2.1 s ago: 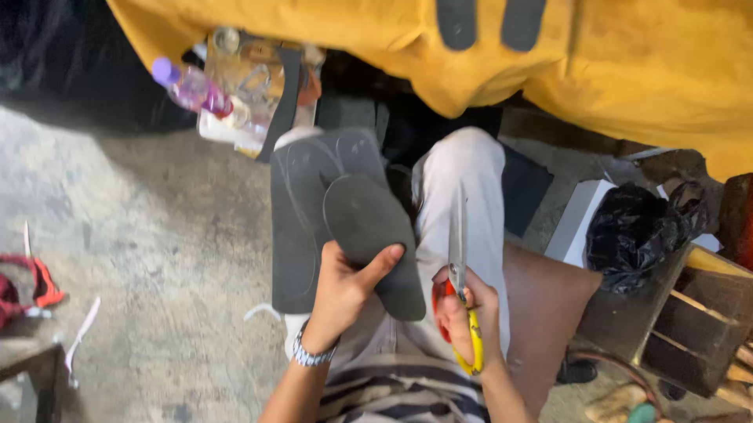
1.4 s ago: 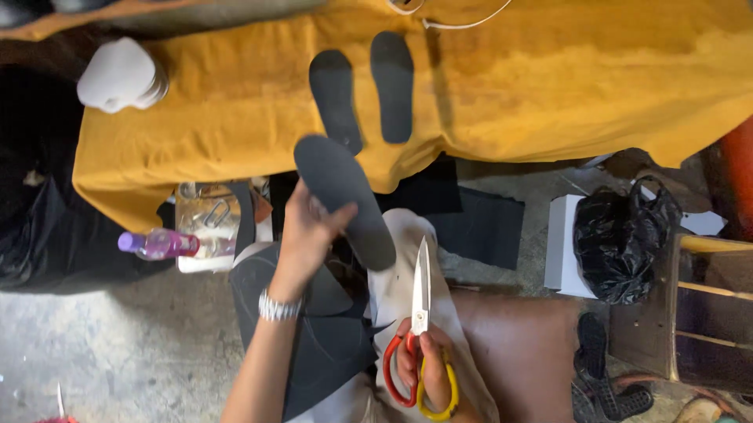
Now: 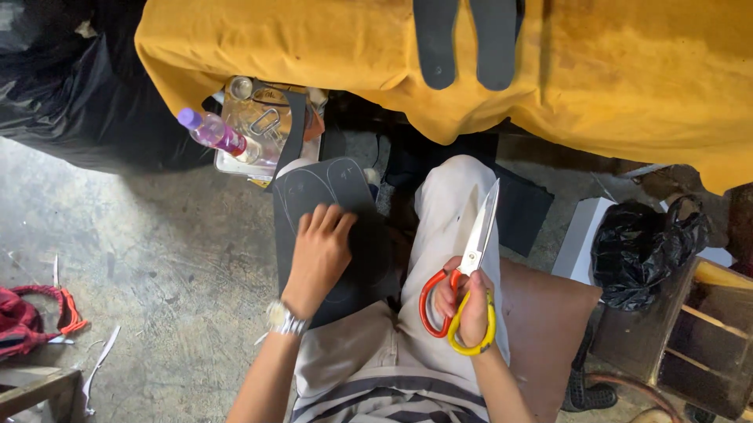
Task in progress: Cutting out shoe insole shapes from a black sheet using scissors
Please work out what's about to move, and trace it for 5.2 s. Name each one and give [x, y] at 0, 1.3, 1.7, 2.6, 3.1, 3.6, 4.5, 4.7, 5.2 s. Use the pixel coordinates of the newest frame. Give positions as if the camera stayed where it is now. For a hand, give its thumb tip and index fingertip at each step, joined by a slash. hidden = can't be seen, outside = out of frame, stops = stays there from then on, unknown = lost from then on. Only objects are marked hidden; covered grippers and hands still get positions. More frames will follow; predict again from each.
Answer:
scissors with red and yellow handles: [471, 262] [460, 263] [484, 355] [429, 335] [427, 330] [425, 333] [431, 329] stops
black sheet with several insole outlines: [333, 241] [338, 235] [356, 228] [366, 223] [372, 224] [370, 226] [375, 233] stops
left hand: [339, 239]/[351, 222] [339, 290]/[350, 284] [369, 292]/[359, 269] [376, 262]/[379, 250] [380, 265]/[381, 250] [363, 269]/[342, 259] [378, 284]/[356, 268] [378, 282]/[359, 269] [379, 287]/[365, 272]
right hand: [474, 273]/[445, 274] [463, 272]/[439, 274] [488, 376]/[465, 357] [425, 352]/[423, 357] [422, 352]/[422, 350] [413, 353]/[418, 352] [420, 348]/[423, 348] [421, 348]/[427, 351] [420, 344]/[421, 347]

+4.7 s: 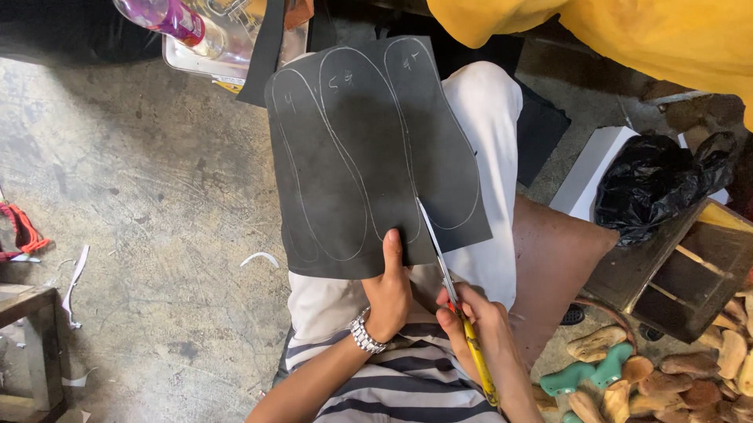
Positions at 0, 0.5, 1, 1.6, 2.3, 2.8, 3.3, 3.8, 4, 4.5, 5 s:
scissors with red and yellow handles: [448, 286] [446, 281] [443, 280] [444, 280] [442, 280] [446, 282] [444, 283] [446, 270] [446, 249] [456, 238] [455, 233]
black sheet with several insole outlines: [374, 161] [377, 164] [378, 168] [377, 172] [374, 171] [375, 170] [379, 170] [382, 169] [385, 169] [393, 177] [390, 179]
left hand: [390, 235]/[364, 214] [391, 241]/[372, 218] [394, 243]/[378, 223] [395, 246]/[372, 225] [395, 245]/[376, 225] [397, 247]/[374, 224] [396, 249]/[382, 226] [398, 248]/[380, 222] [401, 251]/[381, 224] [423, 261]/[419, 232] [432, 82]/[402, 69]
right hand: [437, 309]/[440, 306] [437, 306]/[434, 304] [434, 302]/[431, 300] [432, 297]/[432, 301] [430, 283]/[424, 287] [432, 276]/[427, 286] [425, 269]/[419, 273] [427, 260]/[424, 264] [433, 258]/[428, 264] [445, 253]/[448, 264] [439, 248]/[446, 257]

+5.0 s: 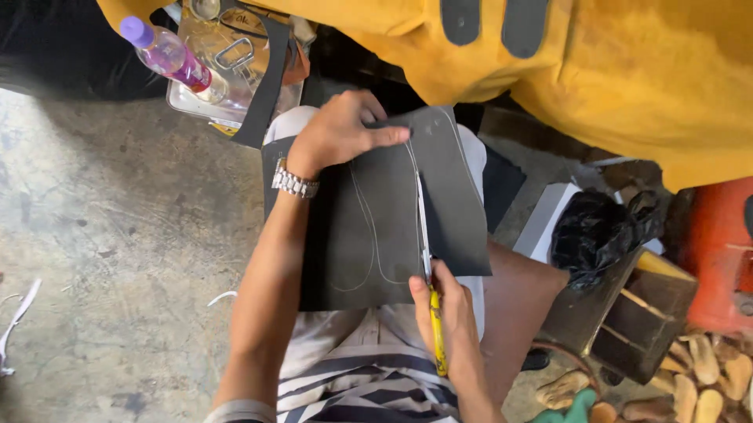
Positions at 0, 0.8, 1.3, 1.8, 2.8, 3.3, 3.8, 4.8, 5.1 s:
scissors with red and yellow handles: [427, 263] [435, 258] [434, 251] [438, 247] [442, 236] [442, 228] [444, 224] [437, 208] [435, 201]
black sheet with several insole outlines: [371, 214] [351, 191] [345, 192] [343, 191] [342, 192] [344, 195] stops
left hand: [409, 136]/[384, 124] [396, 123]/[382, 127] [395, 126]/[378, 127] [393, 126]/[377, 125] [395, 129]/[374, 125] [393, 131]/[375, 126] [397, 137]/[390, 124] [400, 143]/[398, 114] [399, 141]/[396, 102]
right hand: [413, 276]/[419, 286] [421, 273]/[429, 283] [419, 271]/[432, 281] [421, 269]/[431, 271] [423, 258]/[433, 252] [424, 250]/[434, 247] [431, 247]/[435, 238] [424, 231]/[431, 222] [419, 224]/[429, 218]

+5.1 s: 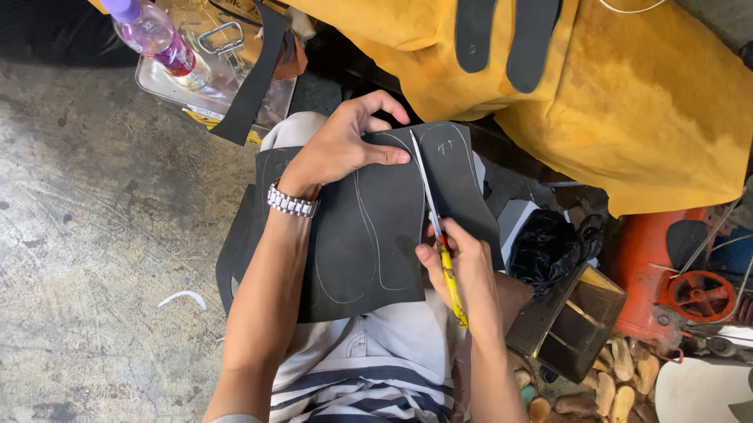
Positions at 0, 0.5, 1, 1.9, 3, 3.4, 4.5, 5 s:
scissors with red and yellow handles: [435, 223] [439, 229] [477, 289] [461, 318] [441, 346] [440, 344] [449, 350] [448, 350]
black sheet with several insole outlines: [367, 226] [301, 262] stops
black strip with one insole outline: hidden [472, 208] [524, 148] [411, 258] [346, 265] [344, 259] [352, 248] [364, 243]
left hand: [411, 163]/[411, 124] [465, 156]/[471, 149] [472, 169]/[454, 133] [435, 302]/[425, 314] [422, 304]/[408, 319] [429, 303]/[417, 321] [438, 321]/[419, 338] [441, 318]/[423, 326]
right hand: [419, 245]/[427, 239] [420, 246]/[431, 251] [466, 304]/[459, 296] [444, 331]/[440, 342] [432, 387]/[416, 339] [427, 385]/[420, 345] [442, 399]/[425, 340] [440, 397]/[425, 340]

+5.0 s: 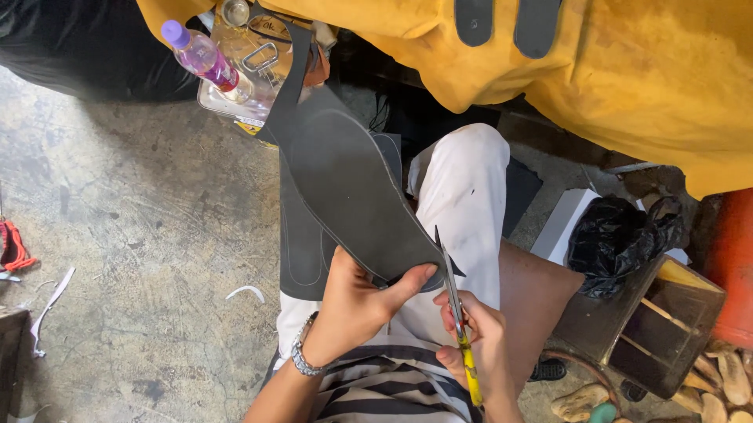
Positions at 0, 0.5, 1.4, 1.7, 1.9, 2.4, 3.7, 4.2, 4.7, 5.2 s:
scissors with red and yellow handles: [455, 310] [452, 311] [452, 313] [450, 311] [451, 310] [452, 313] [450, 310] [447, 313] [444, 335] [446, 334]
black strip with one insole outline: [353, 195] [363, 197] [361, 184] [362, 188] [371, 185] [376, 189] [378, 187] [376, 189] [383, 196] [386, 197]
left hand: [431, 265]/[413, 272] [424, 267]/[397, 273] [408, 246]/[362, 273] [414, 251]/[379, 274] [420, 256]/[384, 278] [414, 253]/[381, 276] [414, 249]/[375, 284] [410, 247]/[379, 282] [419, 254]/[385, 288] [419, 252]/[384, 285]
right hand: [441, 349]/[437, 305] [436, 350]/[438, 314] [431, 346]/[445, 324] [432, 353]/[440, 315] [433, 343]/[443, 320] [432, 340]/[443, 324] [424, 340]/[447, 335] [423, 340]/[431, 320] [424, 338]/[433, 331] [422, 335]/[424, 312]

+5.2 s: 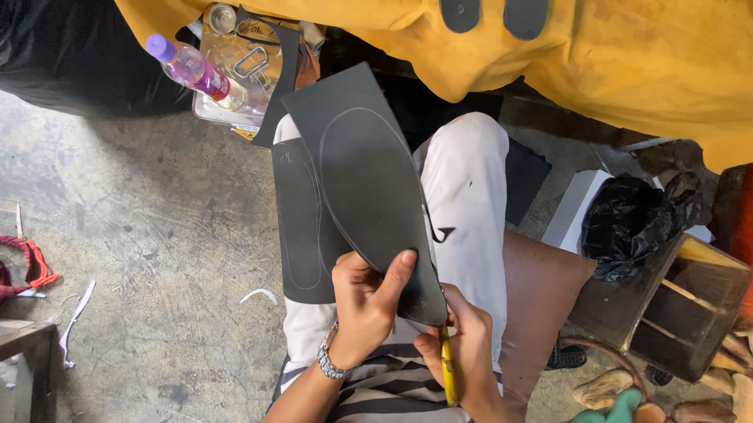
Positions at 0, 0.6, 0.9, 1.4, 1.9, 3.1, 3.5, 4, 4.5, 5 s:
scissors with red and yellow handles: [445, 333] [448, 333] [451, 336] [452, 339] [454, 296] [461, 282] [461, 283] [464, 285] [467, 285] [462, 294]
black strip with one insole outline: [373, 197] [389, 194] [386, 191] [383, 199] [385, 208] [399, 208] [397, 207] [400, 215] [407, 224] [400, 227]
left hand: [410, 252]/[376, 288] [409, 253]/[400, 266] [416, 208]/[384, 242] [414, 216]/[370, 257] [415, 227]/[372, 266] [427, 233]/[384, 259] [422, 229]/[378, 256] [421, 238]/[375, 262] [425, 251]/[383, 273] [416, 225]/[370, 259]
right hand: [418, 336]/[424, 311] [422, 325]/[434, 299] [423, 324]/[438, 298] [424, 330]/[442, 312] [425, 325]/[438, 301] [441, 333]/[447, 291] [438, 334]/[449, 294] [436, 325]/[455, 298] [443, 323]/[456, 294] [435, 333]/[451, 298]

